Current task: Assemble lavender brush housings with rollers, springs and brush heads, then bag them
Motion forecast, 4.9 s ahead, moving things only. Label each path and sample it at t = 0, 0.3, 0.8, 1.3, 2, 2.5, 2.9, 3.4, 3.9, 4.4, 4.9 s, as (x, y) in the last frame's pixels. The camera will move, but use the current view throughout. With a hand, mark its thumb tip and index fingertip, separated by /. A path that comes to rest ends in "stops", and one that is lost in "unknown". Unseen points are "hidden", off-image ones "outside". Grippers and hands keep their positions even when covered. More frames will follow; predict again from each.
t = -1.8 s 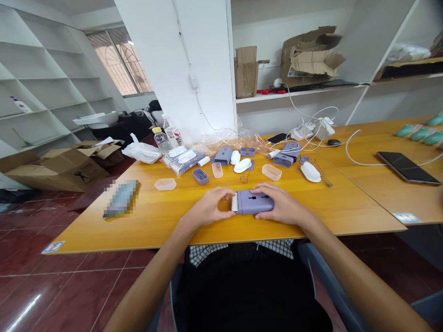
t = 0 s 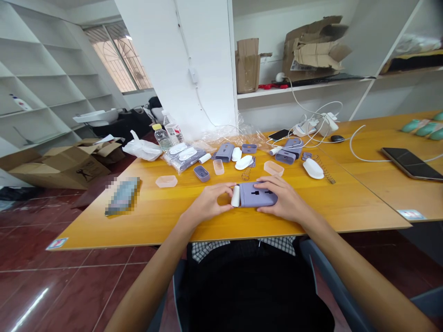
left hand: (234, 207)/(232, 200) (235, 208)/(231, 201) (235, 208)/(232, 200) (236, 210)/(233, 201) (235, 210)/(231, 202) (234, 210)/(230, 202) (234, 213)/(237, 199) (235, 214)/(238, 205) (235, 215)/(237, 206) (235, 214)/(236, 205) (239, 215)/(238, 203)

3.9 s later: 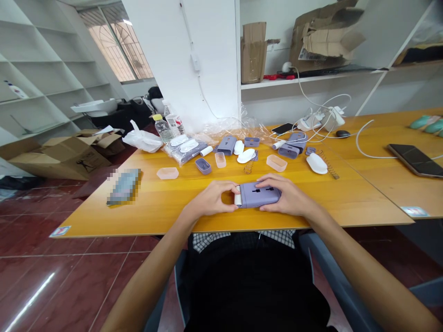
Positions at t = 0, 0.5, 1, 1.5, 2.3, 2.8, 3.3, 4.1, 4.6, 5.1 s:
lavender brush housing: (260, 194) (258, 194) (258, 194) (257, 191) (257, 188) (257, 184) (257, 184) (257, 184) (257, 184) (254, 187)
white lint roller: (237, 196) (237, 196) (238, 196) (237, 191) (238, 188) (237, 184) stops
clear plastic cap: (167, 172) (167, 172) (167, 172) (167, 172) (167, 172) (167, 172) (167, 172) (183, 174) (193, 175) (224, 188)
left hand: (236, 207)/(238, 199) (236, 206)/(238, 198) (240, 207)/(239, 196) (239, 206)/(243, 184) (236, 198)/(239, 183) (232, 191)/(231, 179) (231, 190)/(231, 177) (190, 173)/(186, 159) (198, 180)/(193, 176) (228, 199)/(231, 181)
right hand: (259, 209)/(255, 189) (258, 208)/(254, 190) (258, 207)/(255, 188) (257, 202)/(254, 184) (257, 200)/(254, 179) (270, 193)/(265, 170) (282, 190)/(277, 175) unknown

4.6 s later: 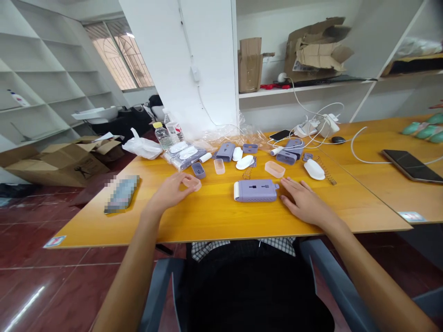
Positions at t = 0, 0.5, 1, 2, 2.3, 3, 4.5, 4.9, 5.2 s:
lavender brush housing: (256, 191) (253, 193) (252, 198) (252, 200) (252, 197) (245, 177) (246, 180) (246, 181) (241, 183)
white lint roller: (236, 190) (233, 191) (231, 197) (230, 200) (231, 198) (226, 177) (227, 180) (227, 182) (223, 185)
clear plastic cap: (192, 183) (223, 195) (229, 197) (228, 201) (230, 199) (225, 177) (226, 181) (226, 182) (222, 185)
left hand: (197, 187)/(192, 183) (227, 206)/(230, 188) (234, 215)/(234, 190) (231, 215)/(226, 190) (231, 213)/(226, 188) (229, 193)/(228, 172) (231, 196)/(230, 173) (231, 198)/(230, 173) (225, 185)/(229, 173)
right hand: (282, 196)/(277, 180) (263, 206)/(258, 188) (263, 209)/(259, 192) (263, 209)/(257, 194) (264, 205)/(257, 191) (251, 187)/(242, 168) (249, 191)/(243, 171) stops

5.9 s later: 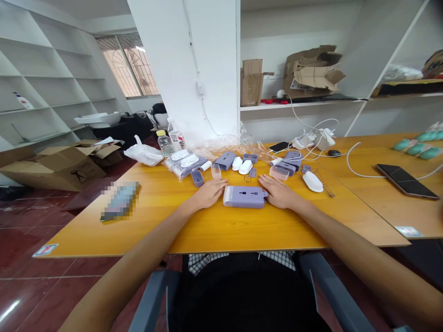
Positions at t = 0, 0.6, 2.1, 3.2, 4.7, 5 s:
white oval brush head: (245, 167) (245, 167) (243, 167) (254, 172) (243, 180) (241, 180)
left hand: (223, 187)/(229, 185) (224, 191)/(228, 182) (225, 192)/(229, 183) (234, 207)/(238, 184) (236, 198)/(235, 181) (233, 188)/(234, 180)
right hand: (262, 191)/(255, 180) (266, 195)/(256, 180) (237, 176)/(241, 167) (254, 177)/(251, 170) (247, 194)/(240, 178) (247, 190)/(242, 176)

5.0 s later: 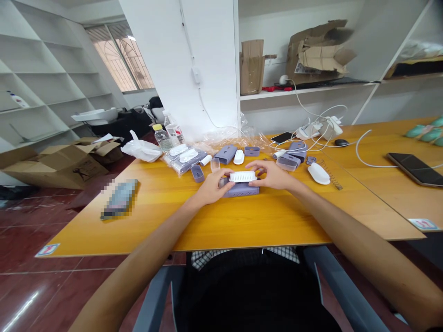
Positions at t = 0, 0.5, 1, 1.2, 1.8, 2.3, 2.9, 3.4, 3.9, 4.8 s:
left hand: (234, 183)/(234, 175) (237, 187)/(235, 176) (240, 195)/(239, 177) (240, 194)/(239, 177) (240, 192)/(238, 176) (239, 193)/(238, 175) (238, 191)/(238, 175) (238, 187)/(238, 176) (237, 186)/(238, 177) (240, 190)/(239, 178)
right hand: (249, 185)/(244, 170) (253, 186)/(247, 174) (253, 189)/(248, 177) (253, 189)/(248, 178) (252, 187)/(247, 177) (252, 187)/(247, 177) (252, 187)/(248, 178) (254, 188)/(251, 178) (253, 188)/(249, 179) (253, 189)/(246, 178)

